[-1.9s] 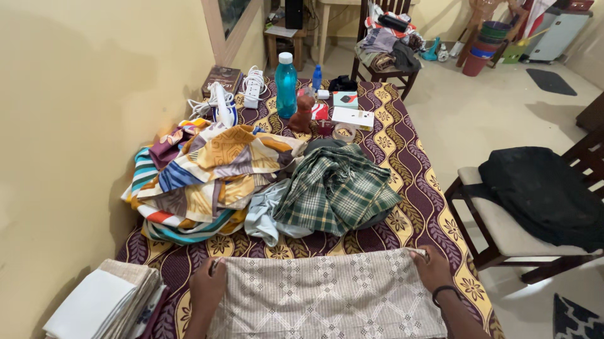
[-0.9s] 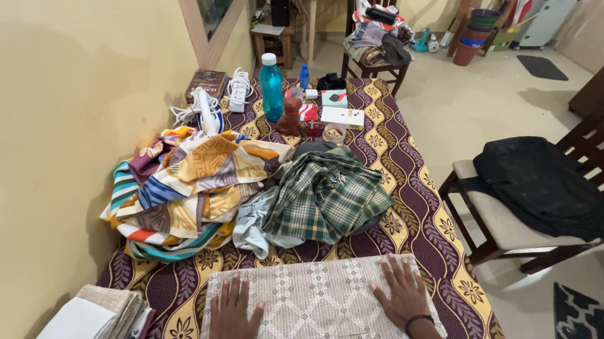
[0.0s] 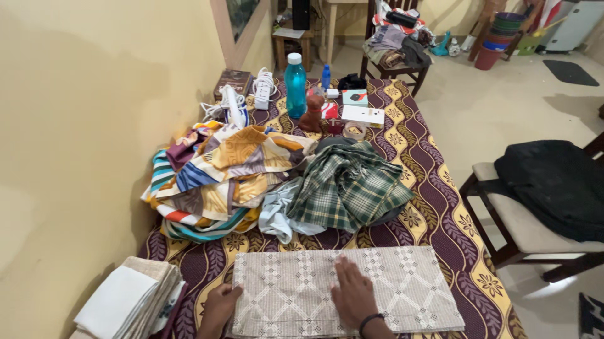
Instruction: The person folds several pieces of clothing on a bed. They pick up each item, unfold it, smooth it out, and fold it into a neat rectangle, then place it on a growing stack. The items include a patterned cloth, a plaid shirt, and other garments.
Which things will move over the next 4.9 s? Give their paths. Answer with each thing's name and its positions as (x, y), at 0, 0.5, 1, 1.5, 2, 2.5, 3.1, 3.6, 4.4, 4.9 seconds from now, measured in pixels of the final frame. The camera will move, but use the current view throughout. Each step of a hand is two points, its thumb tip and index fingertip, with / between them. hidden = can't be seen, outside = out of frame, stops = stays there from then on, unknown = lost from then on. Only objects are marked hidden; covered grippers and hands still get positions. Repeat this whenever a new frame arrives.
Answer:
beige cloth with diamond pattern: (340, 292) (345, 287) (353, 286) (390, 286) (388, 287) (382, 282) (382, 282) (397, 283) (377, 286) (382, 285)
left hand: (244, 283)/(242, 291) (247, 273)/(247, 280) (270, 253)/(271, 246) (374, 247)/(360, 228) (344, 246)/(343, 233) (335, 259)/(334, 253) (337, 255)/(335, 245) (365, 266)/(356, 246) (345, 283)/(323, 265) (340, 270)/(333, 267)
right hand: (332, 289)/(339, 263) (331, 283)/(336, 255) (336, 273)/(341, 256) (413, 253)/(384, 254) (430, 275)/(423, 273) (422, 286)/(419, 281) (427, 289)/(435, 285) (428, 281)/(437, 263) (406, 275)/(415, 251) (384, 276)/(383, 257)

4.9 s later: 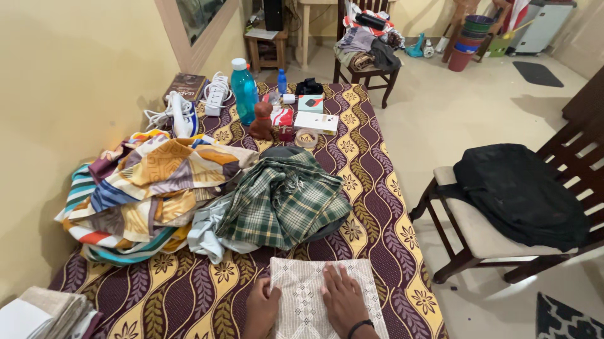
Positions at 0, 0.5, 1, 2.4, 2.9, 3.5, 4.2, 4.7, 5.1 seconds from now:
beige cloth with diamond pattern: (323, 301) (323, 300) (323, 293) (351, 292) (349, 289) (281, 278) (102, 315) (130, 338) outside
left hand: (280, 286)/(275, 283) (283, 289)/(284, 282) (288, 276)/(284, 260) (344, 281)/(336, 257) (347, 284)/(335, 275) (266, 281)/(273, 265) outside/(69, 322) outside outside
right hand: (325, 292)/(326, 271) (318, 295)/(319, 271) (326, 287)/(327, 264) (352, 298)/(345, 274) (360, 282)/(375, 271) (306, 246)/(294, 246) (167, 258)/(154, 260) (179, 280)/(174, 289) (167, 299)/(189, 276)

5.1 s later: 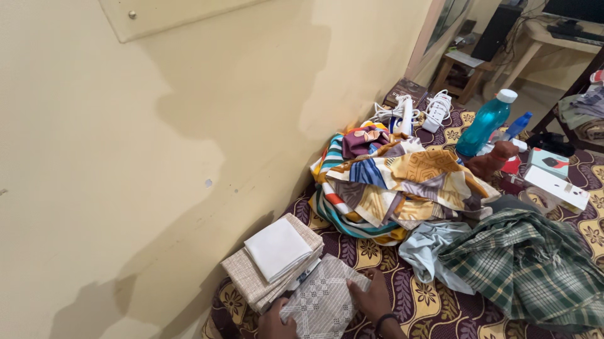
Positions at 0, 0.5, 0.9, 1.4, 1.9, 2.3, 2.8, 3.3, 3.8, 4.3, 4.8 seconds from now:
orange, blue and cream geometric cloth: (408, 184) (408, 184) (408, 184) (408, 184) (408, 184) (408, 184) (408, 176) (406, 185) (463, 273) (496, 314) (536, 332)
left hand: (293, 316)/(288, 296) (297, 316)/(282, 300) (332, 303)/(327, 279) (335, 311)/(330, 285) (392, 274)/(385, 255) (390, 239)/(383, 222) (385, 200)/(361, 170) (412, 216)/(396, 207) outside (422, 272)/(401, 258) (434, 277)/(430, 280)
right hand: (349, 281)/(368, 272) (321, 332)/(344, 279) (323, 329)/(341, 278) (351, 319)/(358, 277) (464, 281)/(472, 257) (486, 282)/(499, 258) (477, 272)/(495, 251) (476, 273)/(485, 257) (506, 300)/(495, 283) outside outside

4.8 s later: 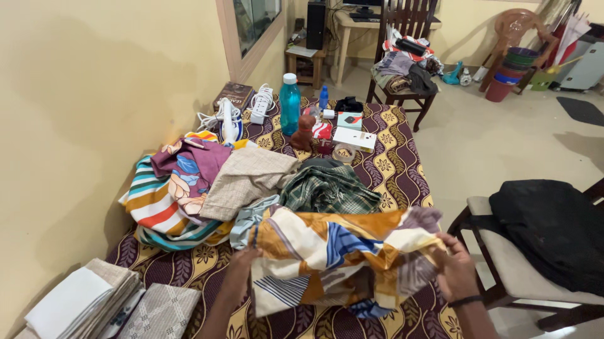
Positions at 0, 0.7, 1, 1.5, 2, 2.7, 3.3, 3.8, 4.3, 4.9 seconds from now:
orange, blue and cream geometric cloth: (342, 256) (343, 299) (329, 326) (312, 329) (274, 318) (328, 304) (323, 302) (319, 309) (317, 310) (319, 334)
left hand: (260, 251)/(265, 254) (255, 299)/(259, 284) (235, 316)/(240, 315) (249, 317)/(253, 315) (212, 318)/(214, 318) (216, 297)/(225, 293) (236, 276)/(216, 245) outside/(246, 337) (211, 315)/(218, 310) outside/(209, 328)
right hand: (435, 248)/(438, 235) (452, 296)/(447, 286) (434, 337)/(430, 331) (399, 326)/(397, 325) (330, 295)/(337, 287) (433, 289)/(444, 283) outside outside outside outside

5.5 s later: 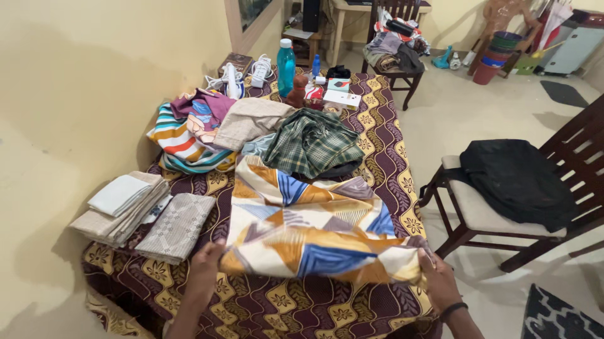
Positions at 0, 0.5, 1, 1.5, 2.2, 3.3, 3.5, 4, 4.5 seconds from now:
orange, blue and cream geometric cloth: (319, 231) (316, 248) (304, 260) (306, 249) (299, 243) (300, 230) (300, 229) (306, 220) (306, 230)
left hand: (222, 245)/(228, 255) (237, 294)/(237, 275) (213, 287)/(216, 290) (197, 260)/(204, 255) (211, 235)/(216, 221) (224, 219)/(209, 220) (229, 215)/(226, 227) (226, 198)/(221, 193) (223, 232)/(219, 236)
right hand: (421, 252)/(412, 249) (408, 277)/(398, 284) (400, 288)/(404, 268) (424, 252)/(422, 241) (396, 212)/(396, 210) (357, 206)/(361, 211) (360, 203)/(359, 203) (378, 194)/(385, 192) (381, 234)/(389, 231)

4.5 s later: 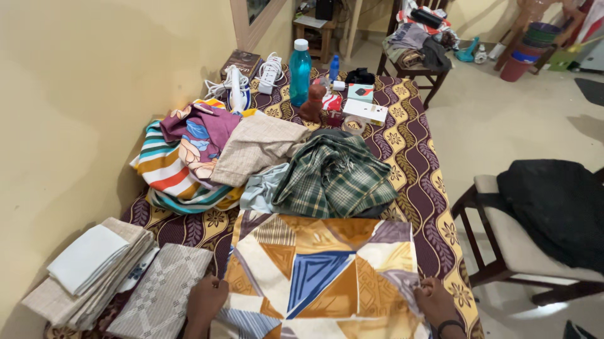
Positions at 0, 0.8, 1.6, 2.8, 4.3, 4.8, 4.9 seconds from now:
orange, blue and cream geometric cloth: (323, 278) (325, 279) (324, 301) (324, 291) (322, 281) stops
left hand: (225, 280)/(220, 282) (220, 312)/(224, 304) outside (235, 261)/(228, 255) (288, 262)/(283, 239) (264, 254)/(241, 237) (261, 251)/(236, 234)
right hand: (413, 286)/(423, 280) (444, 327)/(450, 321) outside (420, 275)/(422, 265) (361, 267)/(373, 244) (373, 253)/(382, 233) (375, 255)/(380, 238)

